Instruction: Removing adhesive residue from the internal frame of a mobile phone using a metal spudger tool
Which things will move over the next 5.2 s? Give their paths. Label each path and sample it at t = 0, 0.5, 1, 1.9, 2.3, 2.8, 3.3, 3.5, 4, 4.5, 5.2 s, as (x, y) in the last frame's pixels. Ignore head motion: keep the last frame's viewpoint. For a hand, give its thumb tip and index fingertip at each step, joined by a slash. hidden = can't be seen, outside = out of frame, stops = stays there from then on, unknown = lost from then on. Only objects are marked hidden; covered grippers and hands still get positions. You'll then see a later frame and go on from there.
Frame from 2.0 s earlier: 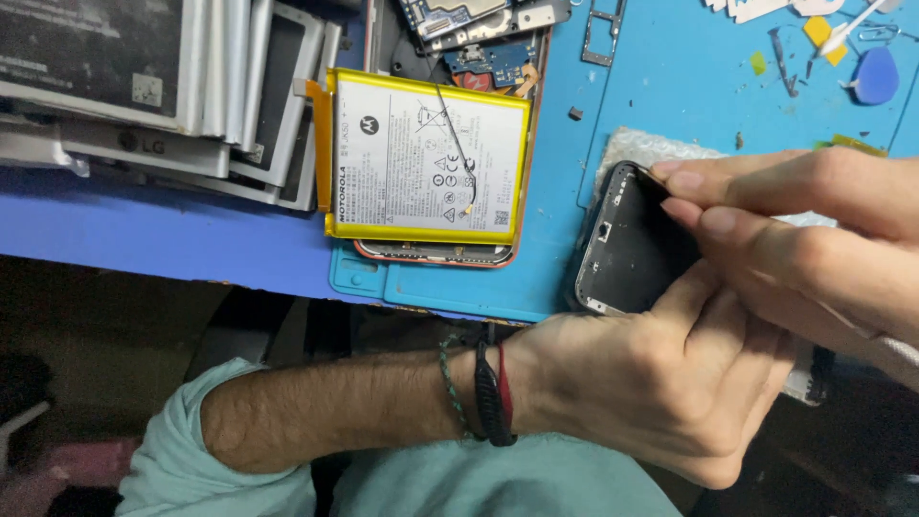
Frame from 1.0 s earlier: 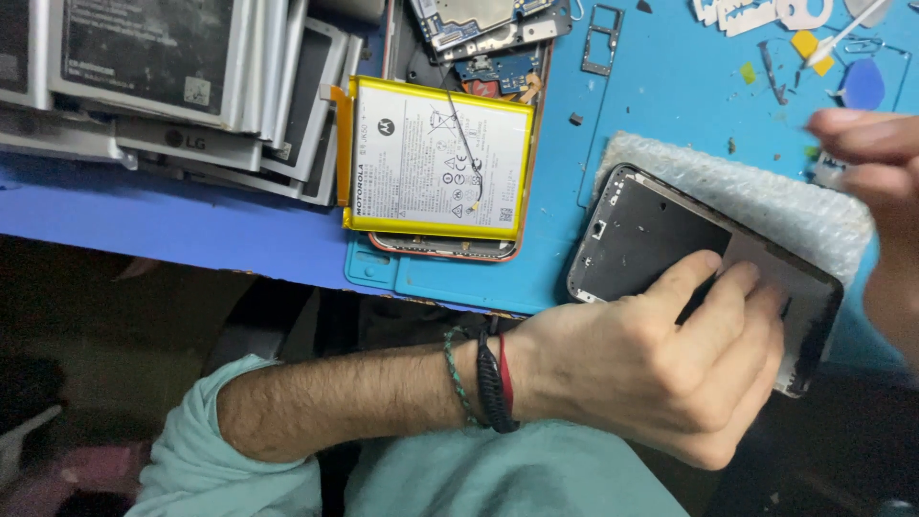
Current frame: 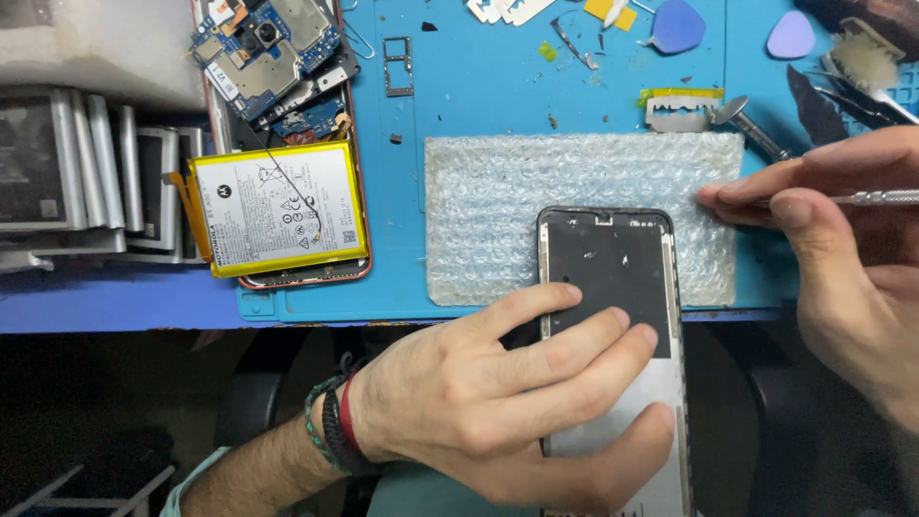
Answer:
black phone internal frame: (615, 368) (571, 344) (578, 341) (566, 321) (560, 327) stops
metal spudger: (869, 198) (830, 227) (803, 248) (787, 338) (778, 337) (738, 337) (739, 317) (754, 323) (753, 321) (734, 313) (729, 311)
left hand: (629, 456)/(662, 419) (581, 345)/(621, 314) (579, 352)/(622, 318) (579, 327)/(614, 308) (567, 341)/(608, 308) (560, 335)/(607, 316) (560, 347)/(608, 323) (563, 337)/(607, 314) stops

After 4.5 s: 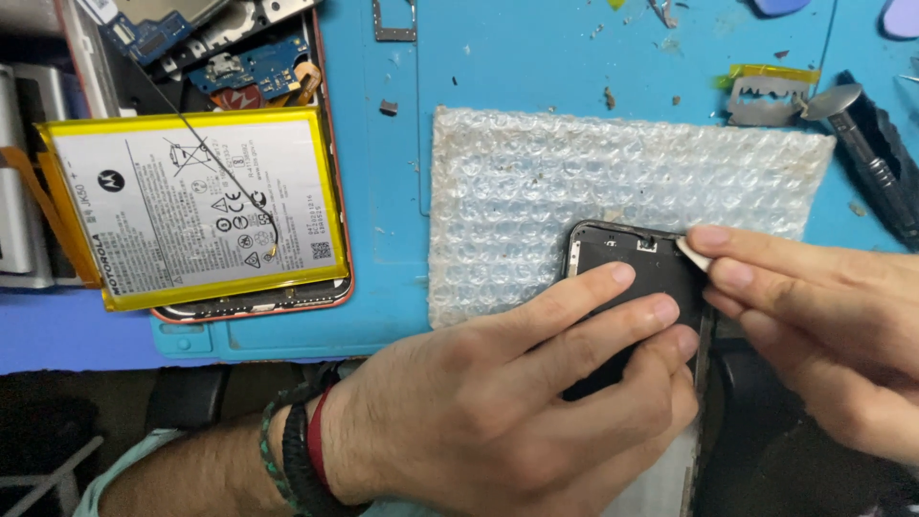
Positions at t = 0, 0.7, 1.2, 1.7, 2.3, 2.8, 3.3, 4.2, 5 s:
black phone internal frame: (632, 388) (630, 393) (628, 397) (631, 391) (632, 396) (632, 402) (624, 422) (618, 426) (620, 409)
metal spudger: (797, 348) (798, 349) (799, 346) (797, 345) (815, 328) (813, 319) (769, 307) (685, 283) (895, 189)
left hand: (649, 424)/(687, 373) (652, 425)/(683, 379) (654, 426)/(680, 381) (651, 424)/(683, 378) (657, 424)/(686, 380) (648, 445)/(681, 390) (628, 449)/(684, 391) (624, 452)/(661, 395) (651, 434)/(671, 388)
right hand: (755, 316)/(718, 269) (752, 311)/(712, 264) (760, 314)/(714, 263) (760, 313)/(711, 264) (776, 312)/(726, 265) (785, 316)/(723, 262) (887, 190)/(870, 242) (712, 214)/(696, 220) (856, 198)/(832, 225)

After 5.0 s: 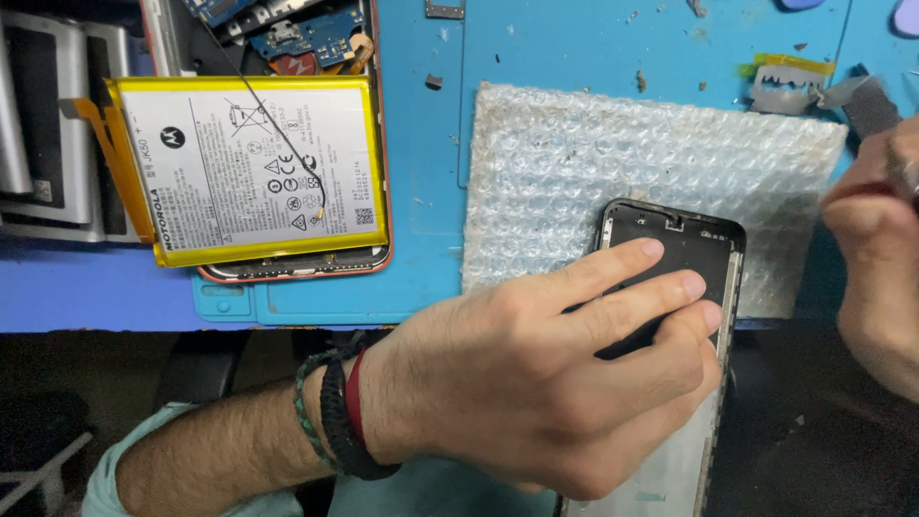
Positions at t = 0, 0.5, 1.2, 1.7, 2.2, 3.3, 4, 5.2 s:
metal spudger: (905, 175) (888, 228) (865, 298) (839, 293) (837, 290) (831, 282) (839, 284) (822, 287)
left hand: (685, 389)/(699, 352) (670, 395)/(701, 353) (689, 385)/(711, 349) (681, 377)/(703, 343) stops
right hand: (869, 182)/(843, 212) (803, 74)/(839, 9) (783, 290)/(828, 293) (811, 299)/(777, 262) (810, 297)/(773, 258) (823, 301)/(785, 256) (824, 301)/(785, 261) (795, 300)/(759, 250)

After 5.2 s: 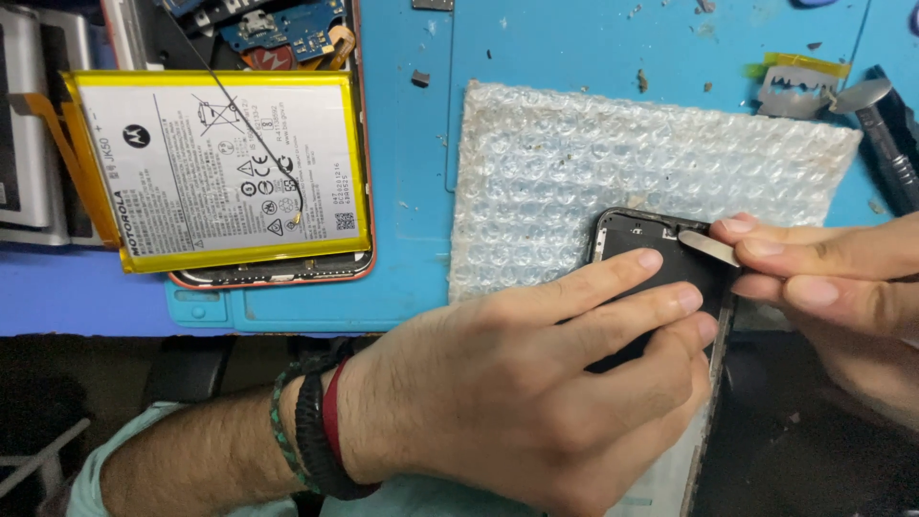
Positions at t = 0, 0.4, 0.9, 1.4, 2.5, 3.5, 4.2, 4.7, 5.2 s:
black phone internal frame: (640, 376) (664, 399) (680, 423) (656, 380) (635, 357) (633, 356) (635, 359) stops
metal spudger: (826, 294) outside (825, 174) stops
black curved tweezers: outside outside outside (914, 283) (779, 241) (782, 240) (773, 239) (799, 243) (786, 240)
left hand: (677, 393)/(696, 358) (691, 411)/(719, 369) (710, 415)/(727, 384) (688, 401)/(718, 350) (676, 372)/(695, 324) (670, 380)/(690, 320) (668, 391)/(694, 326) stops
right hand: (796, 306)/(761, 254) (875, 291)/(862, 264) outside (874, 276)/(865, 231) (804, 274)/(779, 216) (807, 296)/(785, 214) (780, 299)/(759, 216) (795, 223)/(776, 221) (796, 334)/(737, 257)

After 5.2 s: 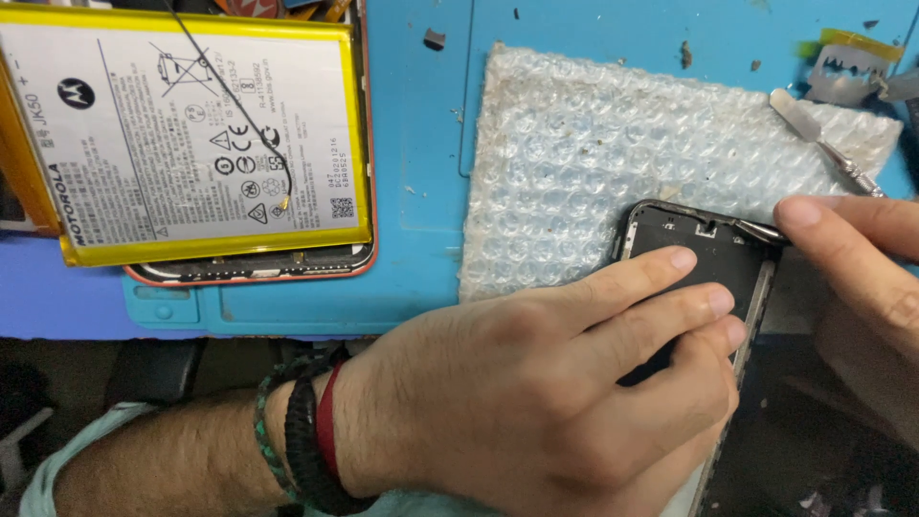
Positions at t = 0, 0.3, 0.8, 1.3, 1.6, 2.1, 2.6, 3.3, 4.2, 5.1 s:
black curved tweezers: (801, 241) (799, 240) (793, 238) (790, 242) (782, 259) (798, 239) (801, 239) (803, 226) (802, 233) (792, 225)
right hand: (808, 340)/(751, 257) (806, 342)/(750, 260) (797, 245)/(762, 224) (776, 215)/(768, 219) (784, 248)/(777, 229) (799, 310)/(798, 213) (810, 260)/(788, 213) (795, 314)/(768, 227) (826, 268)/(792, 213) (815, 250)/(776, 199)

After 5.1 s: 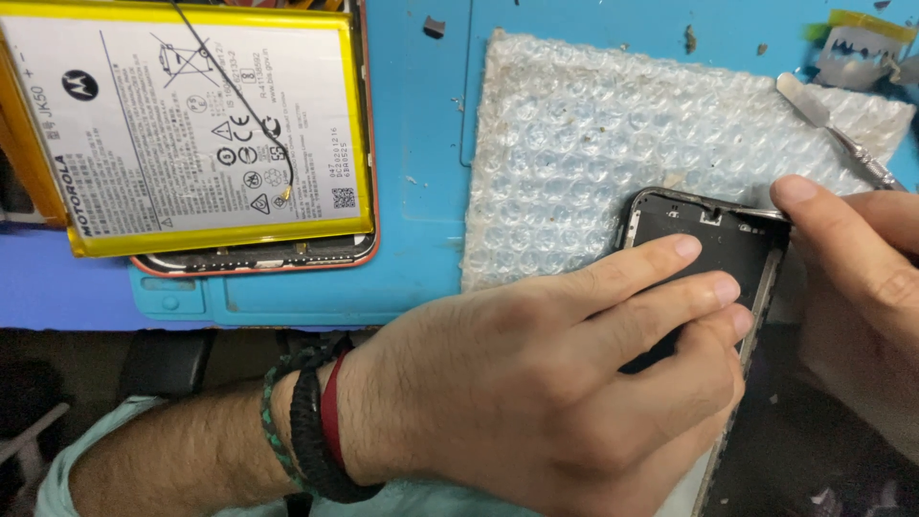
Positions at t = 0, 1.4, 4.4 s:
black phone internal frame: (668, 371) (667, 377) (691, 395)
metal spudger: (864, 158) (864, 158) (899, 235)
black curved tweezers: (801, 218) (913, 241) hidden
left hand: (709, 406)/(734, 339) (704, 403)/(724, 347) (729, 413)/(727, 386)
right hand: (825, 243)/(785, 192) (861, 254)/(864, 197) (883, 220)/(836, 219)

